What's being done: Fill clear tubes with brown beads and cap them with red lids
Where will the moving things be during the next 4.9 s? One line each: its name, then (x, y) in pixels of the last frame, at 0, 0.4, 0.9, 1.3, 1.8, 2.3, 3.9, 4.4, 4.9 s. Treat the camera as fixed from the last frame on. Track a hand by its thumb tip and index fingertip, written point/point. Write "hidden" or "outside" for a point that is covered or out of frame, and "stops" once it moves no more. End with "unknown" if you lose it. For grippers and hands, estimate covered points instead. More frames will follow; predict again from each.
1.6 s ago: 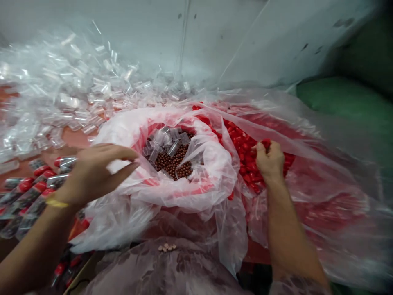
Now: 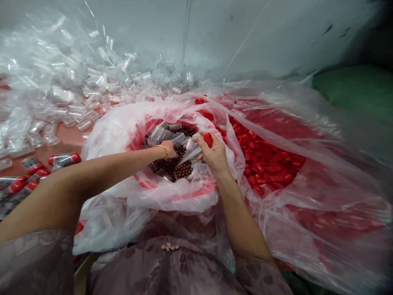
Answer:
clear plastic tube: (185, 140) (188, 138) (187, 142) (189, 144) (190, 147) (185, 150) (183, 168) hidden hidden
red lid: (208, 139) (210, 139) (202, 141) (202, 140) (198, 141) (191, 146) hidden hidden hidden
left hand: (178, 159)/(176, 158) (191, 144)/(188, 140) (193, 144)/(189, 141) (195, 149)/(189, 145) (196, 153)/(191, 149) (192, 158)/(188, 154) (182, 171)/(179, 166) unknown
right hand: (198, 137)/(199, 133) (201, 136)/(200, 133) (196, 143)/(195, 140) (201, 139)/(201, 139) (199, 142)/(193, 136) (195, 152)/(186, 138) (181, 151)/(170, 146) (253, 159)/(259, 156) (245, 149)/(244, 146)

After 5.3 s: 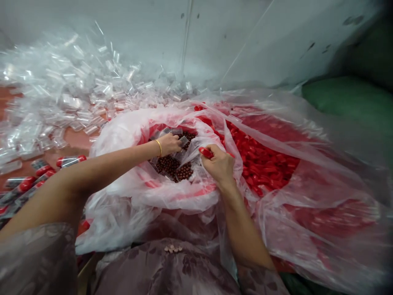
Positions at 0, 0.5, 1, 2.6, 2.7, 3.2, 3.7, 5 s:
clear plastic tube: (183, 142) (175, 162) (185, 146) (178, 147) (178, 146) (178, 149) (182, 161) hidden
red lid: (206, 152) (207, 152) (209, 152) (191, 141) (188, 141) (186, 147) (191, 159) hidden
left hand: (176, 150)/(178, 152) (170, 168)/(167, 168) (193, 149)/(191, 149) (187, 153)/(182, 152) (186, 154)/(181, 152) (186, 154)/(179, 155) (188, 171)/(182, 167) (109, 164)/(111, 157)
right hand: (203, 151)/(203, 152) (201, 150)/(203, 151) (202, 150)/(204, 152) (195, 145)/(188, 138) (190, 147)/(185, 138) (190, 156)/(183, 142) (202, 128)/(178, 128) (232, 179)/(236, 178)

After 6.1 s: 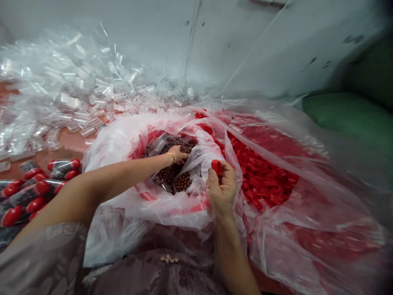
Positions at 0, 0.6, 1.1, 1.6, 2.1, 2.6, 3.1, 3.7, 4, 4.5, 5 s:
clear plastic tube: (185, 151) (179, 157) (179, 158) (179, 163) (180, 177) hidden hidden hidden hidden hidden hidden
red lid: (216, 167) (206, 165) (188, 152) (187, 160) (187, 179) hidden hidden hidden hidden hidden hidden
clear plastic tube: hidden hidden hidden hidden hidden hidden hidden (175, 152) (182, 157) (184, 152) (181, 146)
red lid: hidden hidden hidden hidden hidden hidden (265, 170) (192, 164) (208, 159) (208, 165) (224, 162)
left hand: (191, 155)/(189, 155) (186, 168)/(186, 157) (189, 167)/(182, 165) (189, 175)/(186, 169) (186, 189)/(180, 180) unknown
right hand: (210, 170)/(214, 162) (199, 164)/(199, 161) (191, 159)/(184, 145) (201, 153)/(186, 153) (184, 147)/(168, 142) (248, 170)/(247, 166) (258, 167)/(257, 163) (196, 161)/(196, 161) (221, 158)/(216, 158) (221, 158)/(219, 161) (219, 159)/(218, 161)

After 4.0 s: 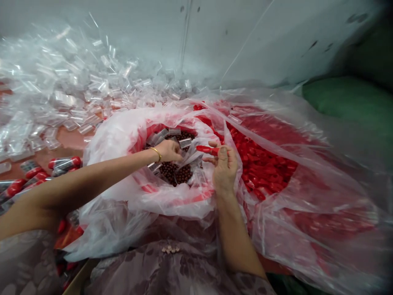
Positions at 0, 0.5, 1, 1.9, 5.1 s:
clear plastic tube: (182, 150) (183, 145) (181, 139) (178, 150) hidden
red lid: (208, 150) (208, 156) (223, 152) (186, 143) hidden
left hand: (181, 160)/(178, 159) (188, 153)/(185, 152) (188, 146)/(183, 140) (188, 158)/(183, 154) (179, 151)/(177, 150)
right hand: (220, 148)/(215, 149) (221, 148)/(218, 152) (219, 149)/(217, 152) (189, 148)/(184, 137) unknown

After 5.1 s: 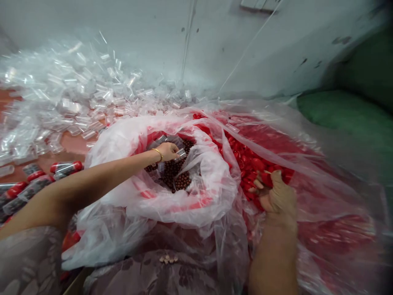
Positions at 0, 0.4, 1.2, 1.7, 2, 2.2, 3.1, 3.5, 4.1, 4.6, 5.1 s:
clear plastic tube: (180, 154) (177, 160) (179, 148) (180, 156) (180, 155) (180, 155) (179, 172) (178, 166) hidden hidden hidden
red lid: hidden (253, 180) (214, 157) (205, 146) (195, 154) (194, 156) (186, 171) (186, 165) hidden hidden hidden
red lid: hidden hidden hidden hidden hidden hidden hidden hidden hidden (248, 157) (210, 159)
left hand: (178, 157)/(177, 156) (182, 162)/(180, 162) (185, 153)/(183, 149) (185, 161)/(183, 159) (182, 158)/(182, 158) (181, 156)/(182, 157) (179, 176)/(182, 168) (179, 169)/(178, 165) unknown

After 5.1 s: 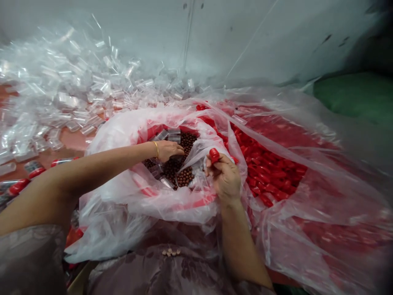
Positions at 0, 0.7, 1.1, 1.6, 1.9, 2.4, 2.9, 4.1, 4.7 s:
clear plastic tube: hidden hidden (183, 143) (187, 141) (187, 138) (191, 157) (186, 160) (185, 165) (185, 175)
red lid: (214, 155) (211, 157) (213, 156) (212, 155) (214, 155) (209, 148) (192, 153) (191, 163) (191, 175)
right hand: (214, 164)/(210, 159) (212, 164)/(207, 158) (213, 164)/(208, 157) (213, 163)/(208, 159) (214, 162)/(209, 157) (208, 156)/(204, 155) (195, 160)/(192, 151) (203, 153)/(190, 159) (200, 143)/(180, 135)

